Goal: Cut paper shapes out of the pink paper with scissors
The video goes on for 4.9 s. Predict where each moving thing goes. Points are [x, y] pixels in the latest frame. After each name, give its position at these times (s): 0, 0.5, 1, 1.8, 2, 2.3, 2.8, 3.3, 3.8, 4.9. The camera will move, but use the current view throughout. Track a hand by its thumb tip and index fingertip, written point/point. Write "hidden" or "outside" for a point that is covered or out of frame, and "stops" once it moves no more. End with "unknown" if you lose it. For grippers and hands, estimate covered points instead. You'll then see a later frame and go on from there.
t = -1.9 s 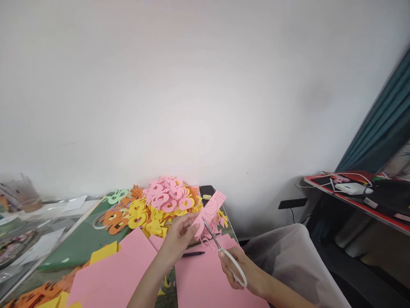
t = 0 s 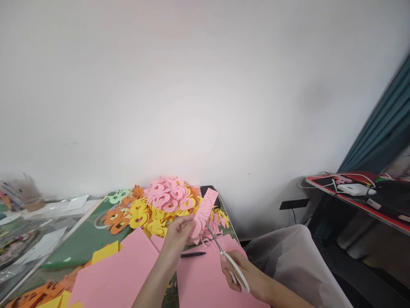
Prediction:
folded pink paper strip with drawn pattern: [204, 214] [206, 214] [206, 214] [207, 214] [207, 214] [207, 214] [207, 214] [206, 216] [209, 221] [210, 223]
left hand: [198, 222]/[196, 216] [201, 222]/[199, 219] [203, 223]/[200, 219] [203, 223]/[201, 220] [202, 223]/[200, 221] [201, 222]/[199, 219] [199, 222]/[199, 218] [198, 222]/[198, 217] [200, 225]/[201, 222] [201, 226]/[203, 225]

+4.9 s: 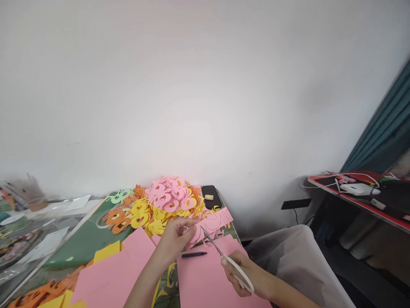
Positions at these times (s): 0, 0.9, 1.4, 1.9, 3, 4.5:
folded pink paper strip with drawn pattern: [211, 223] [209, 221] [201, 213] [202, 214] [204, 220] [201, 216]
left hand: [202, 227]/[204, 225] [198, 225]/[199, 223] [197, 221]/[196, 219] [195, 217]/[195, 222] [204, 224]/[201, 229] [200, 220]/[198, 228]

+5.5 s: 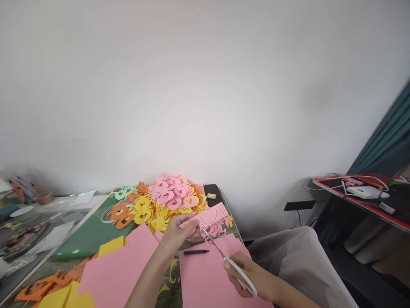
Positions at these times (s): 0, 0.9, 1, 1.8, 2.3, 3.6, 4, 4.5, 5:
folded pink paper strip with drawn pattern: [206, 219] [205, 220] [205, 220] [200, 212] [207, 217] [208, 224] [209, 224] [209, 223] [213, 225]
left hand: [202, 220]/[199, 225] [202, 222]/[201, 224] [202, 222]/[201, 224] [197, 216]/[197, 220] [204, 221]/[202, 223] [207, 226]/[202, 225] [206, 224]/[201, 228] [204, 223]/[202, 229] [210, 225]/[206, 233]
right hand: [223, 262]/[243, 284] [225, 264]/[245, 282] [225, 265]/[244, 282] [225, 254]/[240, 277] [225, 255]/[238, 276] [228, 263]/[240, 277] [227, 261]/[240, 276] [226, 262]/[241, 276] [231, 260]/[237, 285]

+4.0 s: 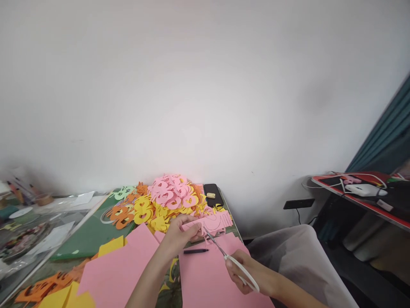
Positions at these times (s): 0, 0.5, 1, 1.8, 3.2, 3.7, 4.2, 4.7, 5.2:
folded pink paper strip with drawn pattern: [208, 223] [208, 222] [212, 224] [214, 222] [214, 223] [214, 227] [214, 227] [214, 223] [218, 225]
left hand: [205, 223]/[200, 228] [203, 222]/[201, 228] [209, 224]/[206, 233] [211, 222]/[210, 233] [211, 225]/[214, 236] [212, 227]/[204, 238] [212, 226]/[204, 238] [209, 223]/[206, 237] [215, 229]/[216, 242]
right hand: [226, 260]/[239, 275] [225, 261]/[240, 275] [230, 259]/[236, 284] [231, 253]/[236, 282] [228, 251]/[237, 274] [227, 253]/[235, 275] [227, 253]/[237, 275] [225, 253]/[235, 279] [226, 257]/[239, 288]

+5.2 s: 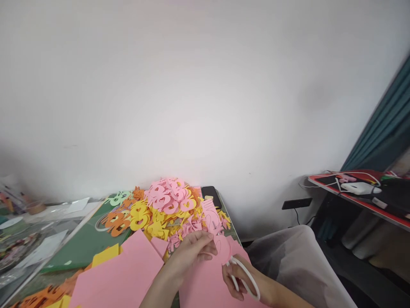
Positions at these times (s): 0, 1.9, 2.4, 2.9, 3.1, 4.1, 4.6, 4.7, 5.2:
folded pink paper strip with drawn pattern: [216, 230] [207, 238] [205, 240] [205, 239] [205, 238] [212, 227] stops
left hand: [213, 234]/[214, 247] [207, 227]/[206, 233] [205, 228]/[206, 234] [205, 227]/[206, 233] [205, 227]/[205, 233] [211, 231]/[214, 239] [212, 231]/[212, 235] stops
right hand: [225, 263]/[238, 294] [226, 285]/[244, 297] [223, 277]/[242, 291] [220, 272]/[234, 284] [220, 269]/[234, 284] [223, 263]/[232, 292] [225, 260]/[234, 290] [225, 259]/[235, 290] [223, 257]/[237, 286]

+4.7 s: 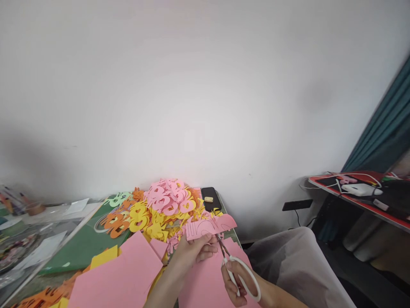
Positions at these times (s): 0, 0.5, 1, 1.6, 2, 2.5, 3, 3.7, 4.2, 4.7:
folded pink paper strip with drawn pattern: [211, 227] [211, 226] [212, 227] [212, 227] [212, 229] [211, 233] [207, 234] [208, 235] [212, 239] [214, 238]
left hand: [212, 234]/[213, 237] [212, 234]/[210, 236] [212, 234]/[212, 238] [211, 233]/[212, 236] [208, 230]/[208, 239] [205, 231]/[204, 240] [201, 226]/[200, 234] [203, 228]/[200, 235] [208, 233]/[204, 239] [208, 233]/[203, 237]
right hand: [225, 261]/[235, 293] [223, 259]/[237, 290] [224, 260]/[234, 293] [223, 258]/[234, 287] [225, 258]/[233, 284] [225, 256]/[234, 278] [223, 258]/[233, 283] [227, 264]/[233, 292] [226, 264]/[236, 295] [227, 273]/[236, 287]

